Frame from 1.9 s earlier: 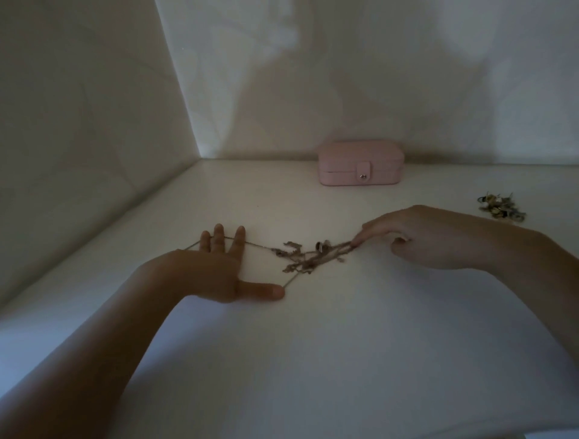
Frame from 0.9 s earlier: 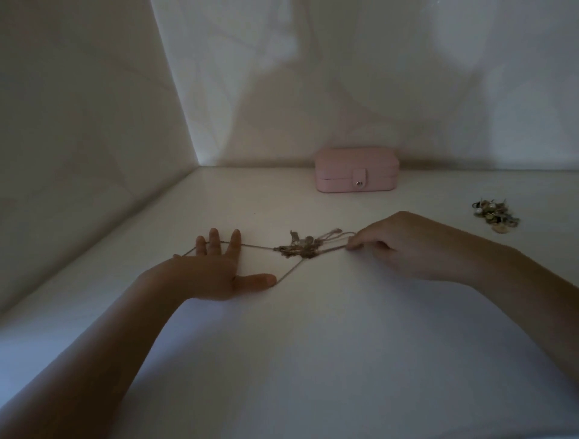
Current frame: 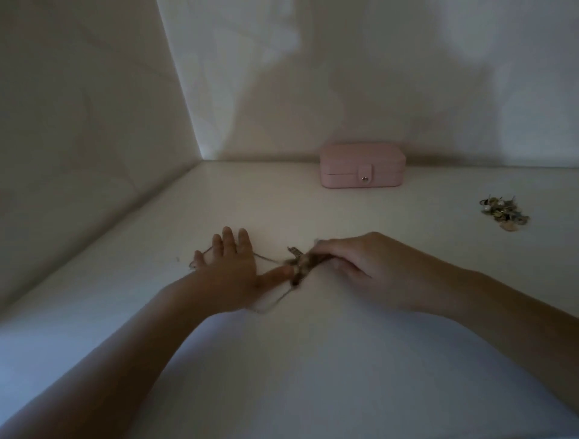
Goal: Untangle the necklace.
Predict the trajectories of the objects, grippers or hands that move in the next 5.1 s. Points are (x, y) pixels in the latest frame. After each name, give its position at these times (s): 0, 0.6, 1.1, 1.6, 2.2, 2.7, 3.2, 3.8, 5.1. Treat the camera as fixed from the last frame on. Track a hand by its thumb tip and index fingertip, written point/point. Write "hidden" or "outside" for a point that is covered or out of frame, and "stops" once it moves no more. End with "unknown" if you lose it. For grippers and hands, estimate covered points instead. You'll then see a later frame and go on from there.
tangled necklace chains with pendants: (301, 266) (313, 270) (316, 283) (316, 273) (324, 254) (326, 266) (319, 280) (325, 276) (307, 277)
left hand: (292, 266)/(244, 226) (286, 321)/(259, 230) (297, 342)/(281, 237) (274, 361)/(278, 242) (313, 308)/(292, 239) (299, 360)/(300, 243) (289, 373)/(302, 248) (309, 329)/(303, 248) (305, 361)/(297, 242)
right hand: (329, 255)/(303, 252) (393, 229)/(388, 211) (339, 268)/(295, 269) (366, 241)/(347, 225) (354, 251)/(317, 245) (370, 242)/(341, 228) (326, 268)/(318, 267) (327, 260)/(323, 265) (312, 275)/(311, 274)

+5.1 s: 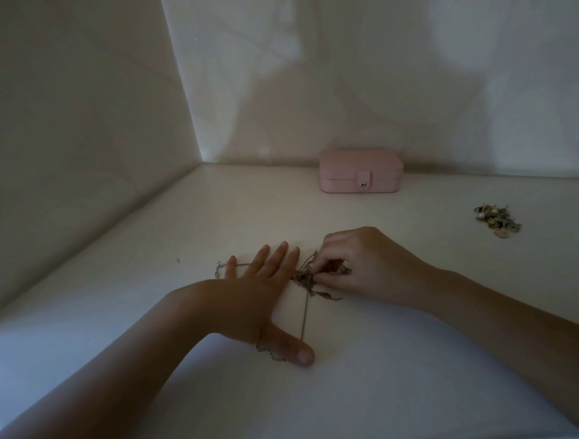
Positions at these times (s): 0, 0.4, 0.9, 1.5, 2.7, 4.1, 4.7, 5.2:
tangled necklace chains with pendants: (308, 280) (307, 270) (318, 273) (315, 281) (320, 276) (298, 238) (293, 227) (299, 211)
left hand: (304, 362)/(298, 245) (307, 359)/(301, 242) (307, 362)/(304, 246) (302, 369)/(303, 248) (301, 373)/(306, 251) (280, 187)/(287, 193) (268, 158)/(270, 171) (252, 129)/(271, 148)
right hand: (313, 278)/(311, 276) (317, 244)/(315, 252) (382, 180)/(385, 176) (319, 271)/(303, 255) (328, 244)/(334, 250) (282, 181)/(277, 175) (300, 207)/(296, 207) (295, 187)/(280, 208)

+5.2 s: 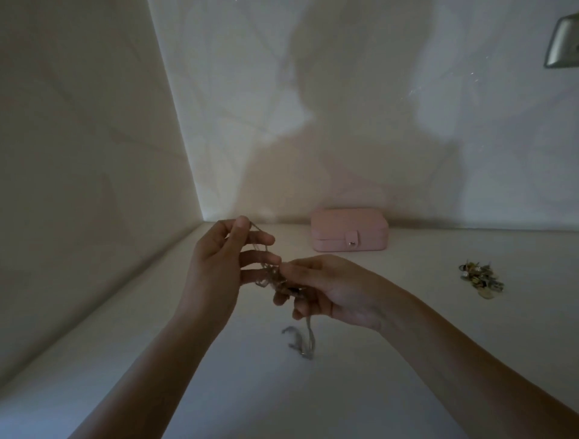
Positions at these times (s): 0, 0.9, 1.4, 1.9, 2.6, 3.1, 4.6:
tangled necklace chains with pendants: (284, 288) (271, 290) (284, 307) (268, 303) (289, 288) (292, 296) (287, 295)
left hand: (241, 216)/(258, 231) (236, 222)/(250, 232) (293, 281)/(294, 263) (278, 282)/(279, 282) (278, 263)/(280, 269) (253, 236)/(249, 241) (286, 273)/(277, 223)
right hand: (278, 268)/(267, 285) (268, 284)/(269, 270) (282, 271)/(284, 267) (283, 287)/(275, 271) (299, 257)/(293, 256) (289, 259)/(289, 266) (295, 260)/(293, 266)

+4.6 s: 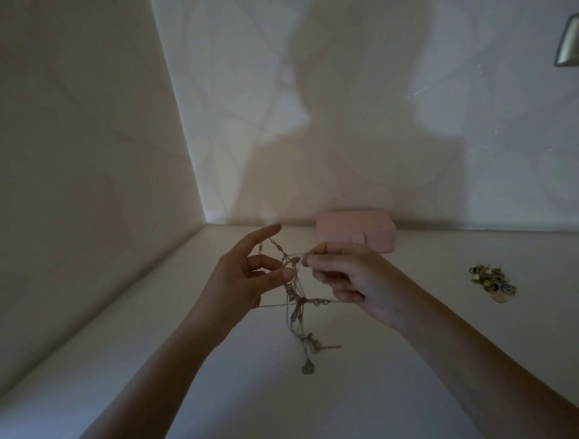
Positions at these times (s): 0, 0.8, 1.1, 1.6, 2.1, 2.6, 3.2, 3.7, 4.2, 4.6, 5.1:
tangled necklace chains with pendants: (297, 300) (293, 310) (302, 312) (307, 316) (303, 313) (263, 314) (278, 313) (281, 312) (270, 319) (267, 319) (293, 296)
left hand: (296, 278)/(285, 225) (294, 275)/(287, 226) (294, 279)/(293, 230) (296, 274)/(287, 228) (294, 274)/(299, 233) (289, 267)/(293, 233) (290, 268)/(288, 225) (279, 255)/(289, 230) (279, 259)/(286, 224) (298, 280)/(278, 204) (271, 259)/(263, 208)
right hand: (305, 263)/(303, 270) (303, 271)/(299, 281) (296, 273)/(290, 284) (297, 265)/(286, 271) (298, 265)/(291, 271) (298, 262)/(293, 266) (298, 271)/(290, 268) (306, 250)/(302, 264) (277, 288)/(276, 285) (291, 269)/(279, 283) (303, 264)/(295, 271)

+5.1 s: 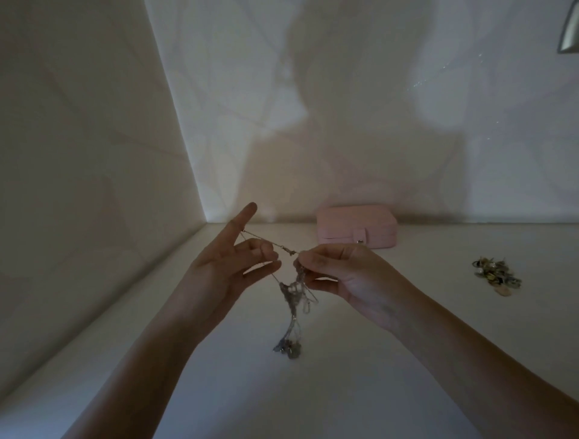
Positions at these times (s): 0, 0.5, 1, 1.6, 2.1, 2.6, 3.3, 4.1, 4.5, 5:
tangled necklace chains with pendants: (294, 293) (291, 296) (310, 308) (296, 333) (294, 321) (295, 321) (291, 303) (289, 308) (294, 311) (288, 315)
left hand: (270, 257)/(262, 204) (274, 263)/(299, 263) (295, 295)/(303, 308) (300, 308)/(292, 316) (295, 287)/(287, 300) (299, 292)/(295, 297) (285, 278)/(287, 281) (289, 286)/(288, 288) (291, 283)/(296, 285) (290, 277)/(277, 294)
right hand: (303, 260)/(295, 268) (318, 241)/(314, 255) (318, 249)/(312, 260) (295, 274)/(297, 273) (288, 296)/(293, 289) (295, 287)/(295, 288) (295, 288)/(297, 269) (295, 276)/(280, 270) (296, 279)/(289, 276) (289, 284)/(291, 279)

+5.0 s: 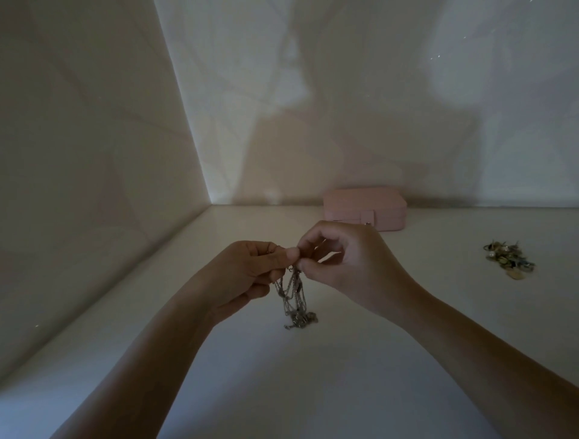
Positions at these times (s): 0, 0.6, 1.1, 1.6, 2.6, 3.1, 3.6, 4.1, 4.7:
tangled necklace chains with pendants: (296, 293) (301, 289) (304, 280) (288, 289) (299, 275) (302, 279) (314, 280) (307, 278) (297, 282)
left hand: (298, 255)/(285, 272) (302, 265)/(300, 267) (297, 256)/(286, 257) (298, 260)/(306, 267) (296, 246)/(303, 258) (297, 248)/(293, 256) (294, 256)/(287, 256) (298, 251)/(303, 255) (293, 236)/(305, 249)
right hand: (296, 263)/(299, 258) (307, 255)/(305, 258) (314, 255)/(317, 243) (317, 254)/(308, 260) (317, 241)/(316, 235) (311, 258)/(304, 245) (309, 250)/(303, 240) (310, 249)/(301, 238) (306, 248)/(291, 237)

